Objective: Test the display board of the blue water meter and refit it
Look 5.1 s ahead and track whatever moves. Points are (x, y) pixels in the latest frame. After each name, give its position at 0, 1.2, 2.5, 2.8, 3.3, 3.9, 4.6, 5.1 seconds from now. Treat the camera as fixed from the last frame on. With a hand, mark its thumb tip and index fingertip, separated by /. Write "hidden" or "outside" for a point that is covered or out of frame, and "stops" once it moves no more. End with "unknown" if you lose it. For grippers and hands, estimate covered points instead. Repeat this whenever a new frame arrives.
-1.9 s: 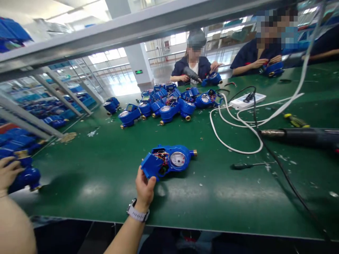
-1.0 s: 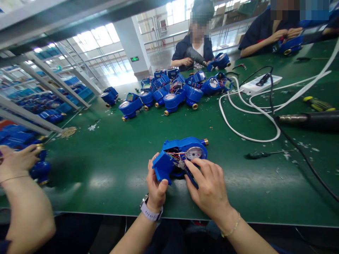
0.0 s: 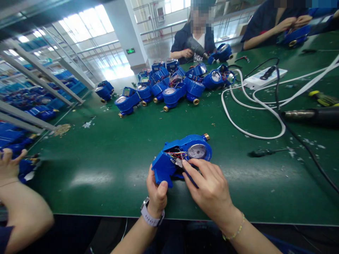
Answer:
LCD display board in blue holder: (164, 168) (164, 167) (164, 168) (165, 166) (166, 168) (163, 168) (164, 166) (165, 161)
blue-handled cutting pliers: (185, 171) (186, 171) (189, 174) (197, 179) (191, 173) (202, 179) (232, 176) (232, 176)
left hand: (164, 179)/(160, 162) (163, 179)/(161, 164) (165, 178)/(162, 161) (164, 179)/(163, 162) (169, 184)/(163, 162) (172, 183)/(161, 163) (163, 176)/(161, 164) (172, 173)/(163, 162)
right hand: (187, 171)/(183, 162) (185, 172)/(184, 159) (188, 175)/(186, 165) (195, 179)/(193, 167) (185, 178)/(182, 166) (199, 183)/(195, 171) (190, 176)/(185, 168) (178, 164)/(176, 163)

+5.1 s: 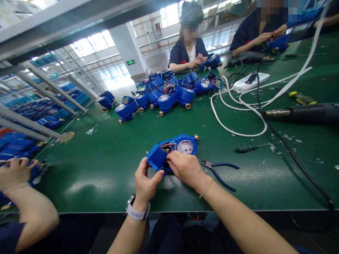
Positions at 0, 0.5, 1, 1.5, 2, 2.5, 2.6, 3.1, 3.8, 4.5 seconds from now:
LCD display board in blue holder: (157, 158) (155, 158) (172, 173) (172, 171) (156, 161) (177, 173) (179, 172) (181, 172) stops
left hand: (162, 168)/(155, 160) (156, 167)/(152, 155) (166, 180)/(172, 177) (172, 181)/(170, 171) (163, 174)/(153, 160) (178, 183)/(175, 173) (177, 182)/(178, 174) (163, 174)/(164, 163) (168, 171)/(172, 162) (167, 170)/(172, 162)
right hand: (169, 161)/(168, 161) (184, 162)/(179, 159) (238, 173)/(235, 172) (233, 172)/(230, 171) (231, 172)/(228, 171) (192, 197)/(188, 177) (185, 196)/(183, 174) (185, 182)/(182, 175) (186, 181)/(183, 176) (184, 183)/(182, 177)

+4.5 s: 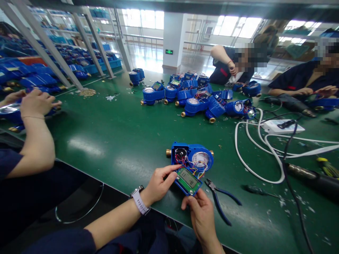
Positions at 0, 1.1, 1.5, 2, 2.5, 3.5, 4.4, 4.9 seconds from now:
LCD display board in blue holder: (188, 181) (187, 181) (187, 181) (187, 181) (188, 181) (185, 180) (171, 162) (169, 161)
left hand: (176, 172)/(182, 167) (175, 173)/(181, 168) (173, 171)/(179, 168) (173, 171)/(178, 169) (175, 173)/(179, 169) (189, 200)/(183, 163) (164, 161)/(167, 176) (160, 159)/(168, 174)
right hand: (187, 193)/(184, 185) (185, 194)/(184, 187) (185, 194)/(184, 186) (185, 194)/(184, 187) (185, 194)/(184, 186) (192, 219)/(184, 187) (185, 204)/(180, 185) (185, 204)/(180, 185)

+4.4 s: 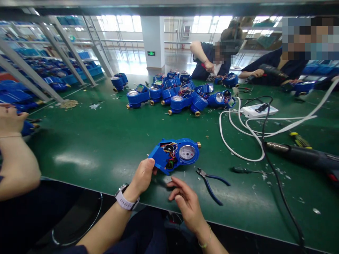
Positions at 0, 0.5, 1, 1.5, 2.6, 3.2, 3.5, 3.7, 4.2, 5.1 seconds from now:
LCD display board in blue holder: (159, 158) (158, 157) (169, 175) (181, 174) (180, 176) (179, 177) (178, 178) stops
left hand: (152, 157)/(158, 172) (148, 156)/(159, 170) (172, 184)/(168, 160) (169, 174)/(172, 164) (170, 165)/(172, 167) (170, 166)/(171, 169) (169, 165)/(169, 171) (170, 165)/(169, 171) (170, 165)/(167, 173) (167, 165)/(167, 173)
right hand: (176, 194)/(171, 178) (176, 193)/(171, 177) (175, 197)/(176, 173) (184, 183)/(176, 179) (183, 187)/(176, 193) (180, 187)/(176, 195) (176, 189)/(176, 199) stops

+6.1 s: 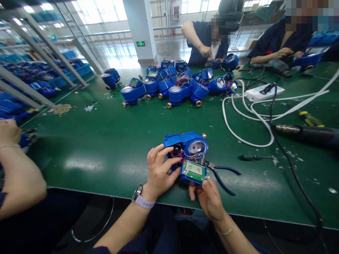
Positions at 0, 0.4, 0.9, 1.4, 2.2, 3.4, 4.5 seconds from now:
LCD display board in blue holder: (193, 172) (202, 172) (202, 171) (198, 170) (191, 166) (184, 170) (182, 173)
left hand: (179, 164)/(181, 160) (192, 161)/(190, 160) (194, 161)/(190, 160) (190, 160)/(189, 161) (176, 158)/(184, 155) (175, 158)/(179, 161) (174, 157)/(179, 163)
right hand: (202, 179)/(190, 174) (214, 171)/(200, 169) (212, 170)/(201, 169) (209, 171)/(196, 168) (195, 176)/(185, 173) (184, 182)/(182, 168) (182, 185)/(179, 169)

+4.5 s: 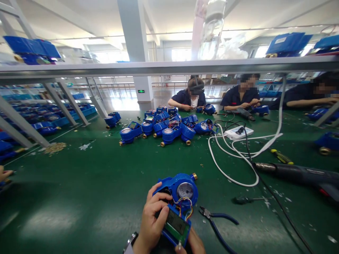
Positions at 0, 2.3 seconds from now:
LCD display board in blue holder: (176, 226) (183, 222)
right hand: (176, 245)/(172, 220) (192, 235)/(176, 224)

